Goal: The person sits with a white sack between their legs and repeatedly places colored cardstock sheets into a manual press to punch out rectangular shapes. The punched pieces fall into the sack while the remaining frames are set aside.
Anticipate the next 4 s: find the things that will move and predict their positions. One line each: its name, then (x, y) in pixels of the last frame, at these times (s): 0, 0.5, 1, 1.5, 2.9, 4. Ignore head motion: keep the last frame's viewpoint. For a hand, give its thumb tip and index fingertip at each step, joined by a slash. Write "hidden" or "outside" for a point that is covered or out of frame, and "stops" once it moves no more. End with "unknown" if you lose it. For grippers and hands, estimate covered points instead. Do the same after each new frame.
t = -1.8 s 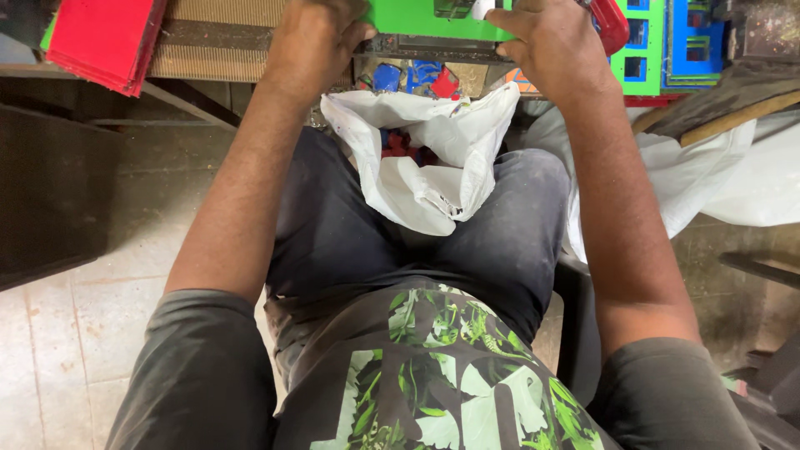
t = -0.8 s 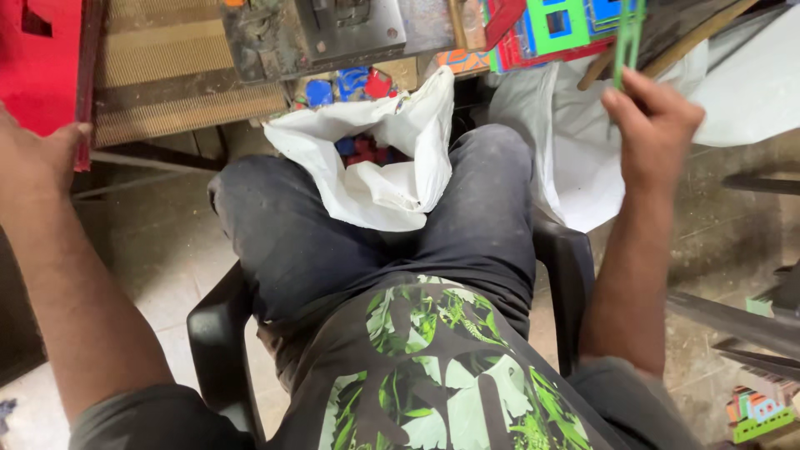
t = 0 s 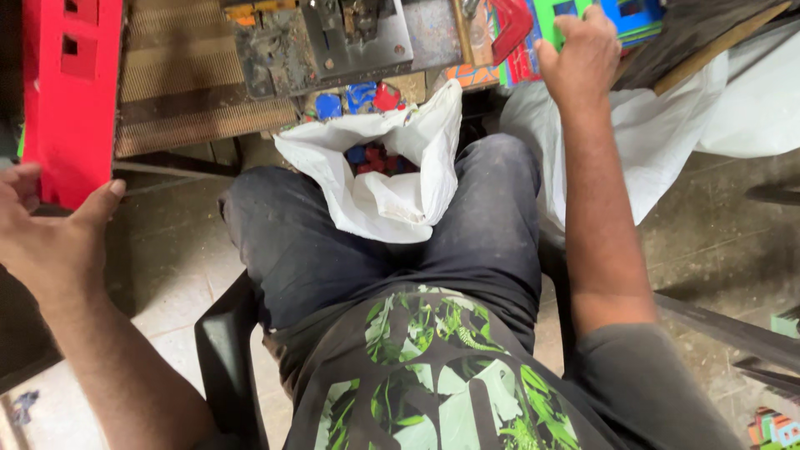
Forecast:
green cardstock sheet with windows: (560, 19) (575, 46) stops
red cardstock sheet with windows: (79, 94) (341, 126) (389, 93) (386, 71) (390, 36) (376, 44)
left hand: (110, 209)/(46, 194) (278, 189)/(242, 136) (332, 138)/(314, 79) (337, 126)/(307, 76) (332, 66)/(300, 32) (330, 64)/(301, 39)
right hand: (541, 47)/(557, 27) (470, 130)/(482, 103) (439, 115)/(434, 90) (445, 95)/(438, 73) (424, 193)/(418, 174) (456, 71)/(456, 37)

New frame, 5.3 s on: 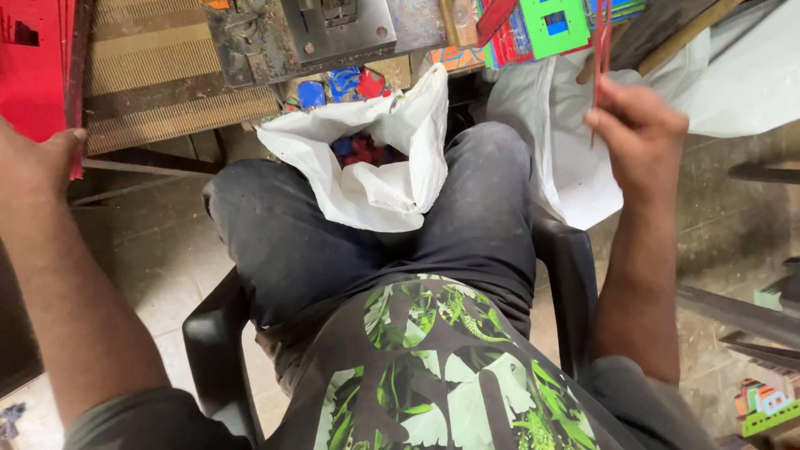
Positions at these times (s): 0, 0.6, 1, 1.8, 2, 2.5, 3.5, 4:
red cardstock sheet with windows: (602, 44) (555, 3) (571, 21) (571, 21) (571, 21) (571, 21) hidden hidden
red cardstock sheet with windows: (34, 69) (53, 103) (359, 91) (375, 67) (370, 59) (363, 43) (369, 28) (367, 34)
left hand: (81, 146)/(11, 127) (92, 206)/(17, 187) (302, 144)/(276, 92) (310, 122)/(279, 75) (309, 115)/(285, 74) (288, 84)/(284, 57) (288, 68)/(281, 43) (286, 68)/(281, 44)
right hand: (585, 121)/(594, 90) (544, 11)/(555, 7) (417, 131)/(411, 97) (432, 90)/(425, 66) (429, 90)/(422, 62) (445, 56)/(428, 39) (554, 26)/(569, 15) unknown

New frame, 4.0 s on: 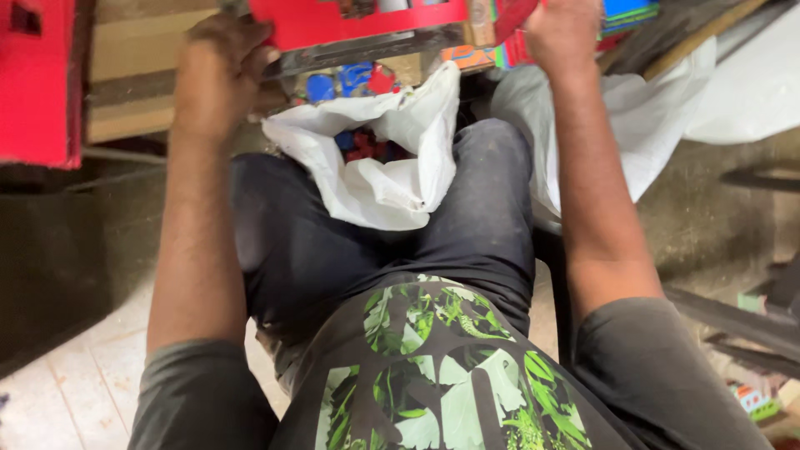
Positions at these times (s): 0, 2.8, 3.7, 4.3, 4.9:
red cardstock sheet with windows: (359, 21) hidden (583, 21) stops
red cardstock sheet with windows: (35, 77) (42, 68) (382, 73) (369, 60) (362, 33)
left hand: (273, 55)/(267, 29) (81, 163)/outside (327, 112)/(306, 72) (281, 110)/(265, 86) (284, 70)/(278, 43)

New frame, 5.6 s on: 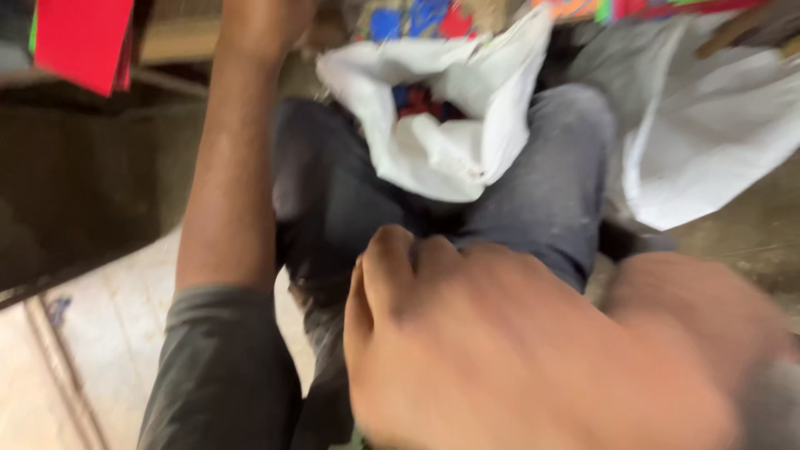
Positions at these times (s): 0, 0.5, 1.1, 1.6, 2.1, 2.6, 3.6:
red cardstock sheet with windows: hidden hidden outside outside outside (463, 101) (321, 132)
right hand: (434, 326)/(423, 271) (394, 278)/(381, 245) (512, 11)/outside outside outside (553, 125)/(529, 98) (413, 235)/(412, 192)

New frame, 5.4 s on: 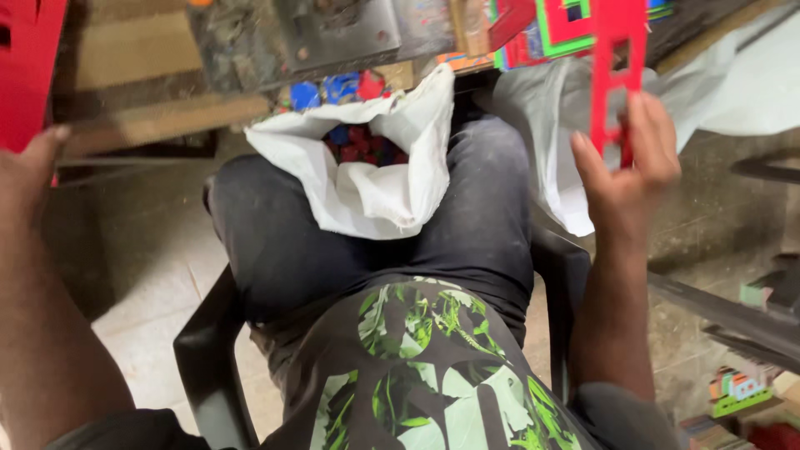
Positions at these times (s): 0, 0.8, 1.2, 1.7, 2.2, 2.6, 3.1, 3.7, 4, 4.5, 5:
red cardstock sheet with windows: (618, 63) (587, 32) stops
red cardstock sheet with windows: (25, 72) (224, 138) (381, 89) (378, 78) (377, 75) (377, 70) (368, 40) (369, 37) (367, 33) (365, 35) (364, 39)
left hand: (64, 142)/(23, 152) (197, 229)/(134, 162) (337, 153)/(316, 84) (318, 137)/(292, 82) (307, 127)/(291, 96) (306, 123)/(292, 92) (299, 75)/(286, 42) (299, 71)/(287, 37) (302, 70)/(286, 35) stops
right hand: (575, 138)/(625, 96) (549, 65)/(562, 55) (418, 126)/(413, 97) (434, 110)/(427, 85) (442, 103)/(436, 82) (447, 98)/(435, 80) (448, 52)/(435, 34) (444, 50)/(435, 34) (445, 50)/(437, 31) (439, 48)/(434, 33) (442, 47)/(429, 29)

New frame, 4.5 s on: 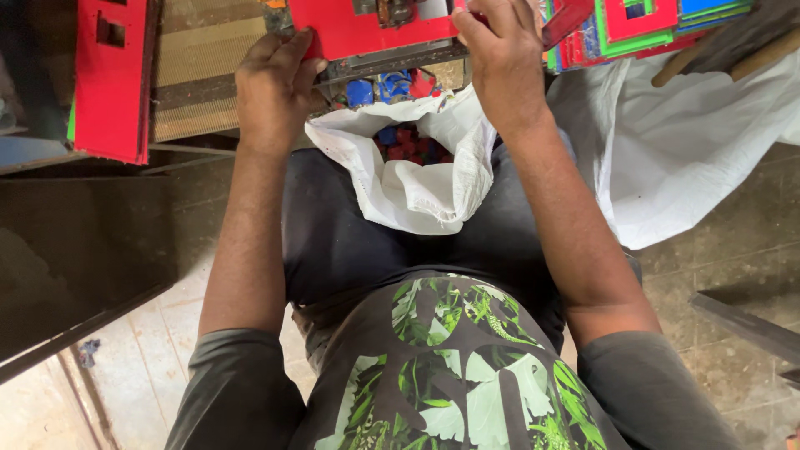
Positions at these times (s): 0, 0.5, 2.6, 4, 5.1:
red cardstock sheet with windows: (388, 26) (387, 30) (630, 16) (644, 27) (644, 27)
red cardstock sheet with windows: (110, 75) (110, 75) (165, 122) (407, 69) (398, 33)
left hand: (324, 62)/(306, 28) (324, 60)/(305, 27) (181, 202)/(105, 174) (336, 126)/(322, 87) (330, 64)/(320, 31)
right hand: (467, 36)/(461, 21) (469, 36)/(455, 17) outside/(639, 0) (462, 98)/(455, 71) (489, 34)/(471, 21)

